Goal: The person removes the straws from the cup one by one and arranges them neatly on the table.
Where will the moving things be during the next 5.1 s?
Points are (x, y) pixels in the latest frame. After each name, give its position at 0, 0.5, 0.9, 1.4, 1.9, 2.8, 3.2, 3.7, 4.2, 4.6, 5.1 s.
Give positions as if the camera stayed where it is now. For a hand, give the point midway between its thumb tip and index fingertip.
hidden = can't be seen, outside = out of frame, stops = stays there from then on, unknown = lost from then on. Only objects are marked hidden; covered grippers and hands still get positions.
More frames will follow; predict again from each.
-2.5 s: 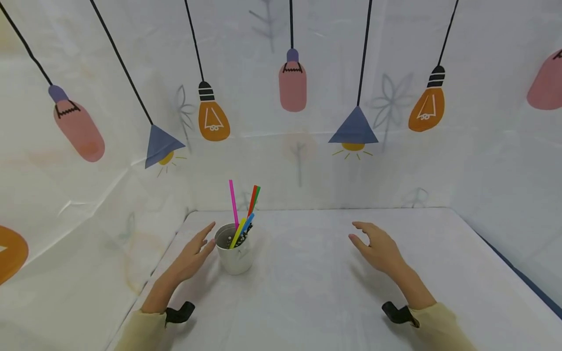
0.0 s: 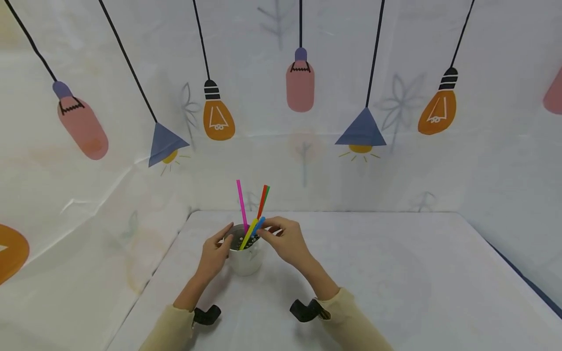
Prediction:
blue straw: (256, 230) (256, 229) (266, 221) (304, 194) (309, 207) (296, 229) (294, 234) (292, 235) (290, 239) stops
right hand: (257, 231) (253, 230) (271, 213) (315, 177) (316, 177) (301, 198) (299, 204) (296, 209) (294, 216) (293, 220) (292, 222)

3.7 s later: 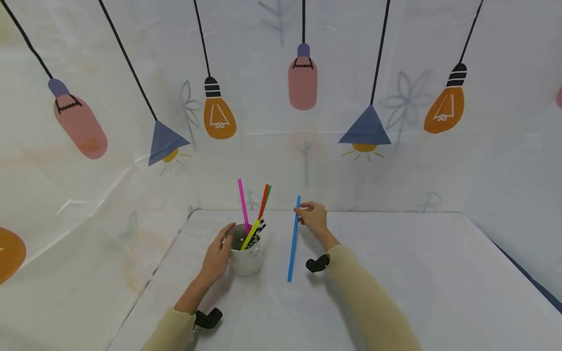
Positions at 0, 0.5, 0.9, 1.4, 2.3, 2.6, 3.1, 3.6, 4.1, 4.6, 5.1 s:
blue straw: (294, 239) (292, 243) (293, 244) (291, 246) (291, 249) (295, 259) stops
yellow straw: (249, 237) (249, 237) (249, 237) (249, 237) (249, 237) (249, 237) (249, 237) (249, 237) (247, 240) (248, 240) (264, 233)
right hand: (298, 209) (296, 216) (295, 220) (294, 222) (294, 223) (298, 220) (288, 212) (264, 228) (247, 242) (243, 245) (271, 231)

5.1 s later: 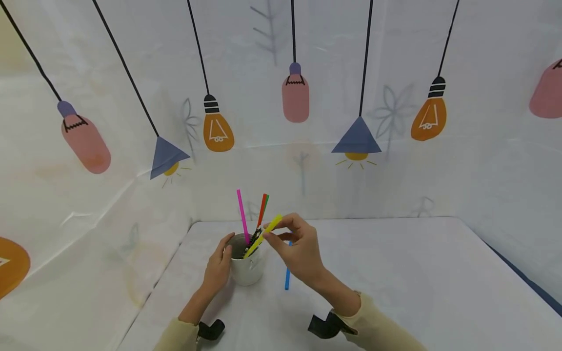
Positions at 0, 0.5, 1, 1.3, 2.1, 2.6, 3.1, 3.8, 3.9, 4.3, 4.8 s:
yellow straw: (262, 238) (294, 232) (302, 238) (303, 241) (302, 247) (302, 252) stops
right hand: (268, 234) (299, 215) (302, 213) (305, 215) (303, 224) (303, 231) (303, 234) stops

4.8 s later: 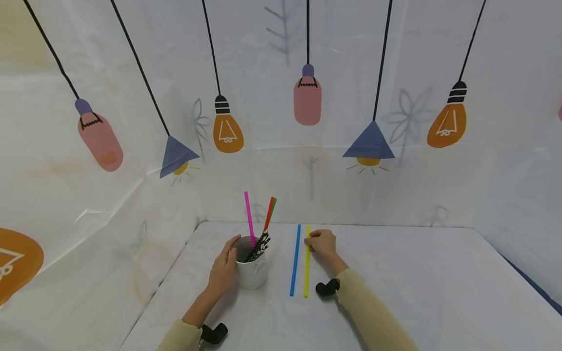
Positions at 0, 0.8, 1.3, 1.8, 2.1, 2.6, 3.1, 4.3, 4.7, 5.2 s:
green straw: (270, 219) (270, 219) (270, 219) (270, 219) (266, 222) (276, 209) (314, 189) (330, 239) (327, 248) (325, 256)
right hand: (309, 241) (306, 237) (280, 219) (268, 214) (265, 215) (282, 190) (322, 161) (329, 213) (326, 224) (323, 232)

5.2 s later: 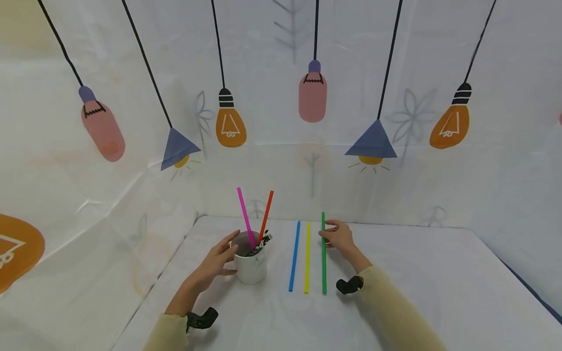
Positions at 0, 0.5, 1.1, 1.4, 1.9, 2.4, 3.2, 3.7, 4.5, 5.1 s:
green straw: (324, 253) (323, 258) (322, 259) (322, 259) (322, 260) (322, 260) (324, 261) (325, 261) (335, 263) (335, 263)
right hand: (324, 230) (324, 236) (322, 239) (322, 239) (321, 241) (320, 240) (321, 241) (321, 241) (299, 223) (274, 219)

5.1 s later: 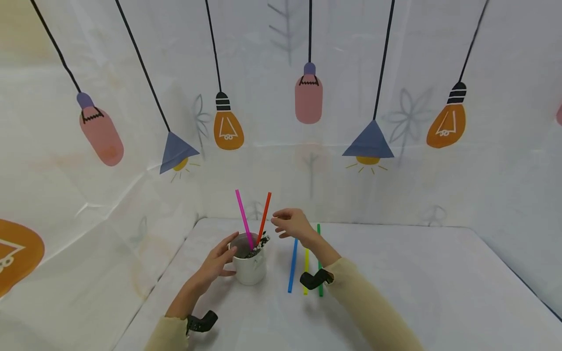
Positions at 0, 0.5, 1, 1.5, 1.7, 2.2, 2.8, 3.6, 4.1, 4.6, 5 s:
red-orange straw: (263, 224) (263, 224) (263, 225) (269, 220) (273, 217) (291, 207) (321, 220) (339, 245) (337, 255) (333, 258) (333, 259)
right hand: (272, 220) (264, 222) (261, 224) (268, 217) (273, 213) (296, 199) (328, 200) (341, 221) (337, 234) (333, 239) (332, 241)

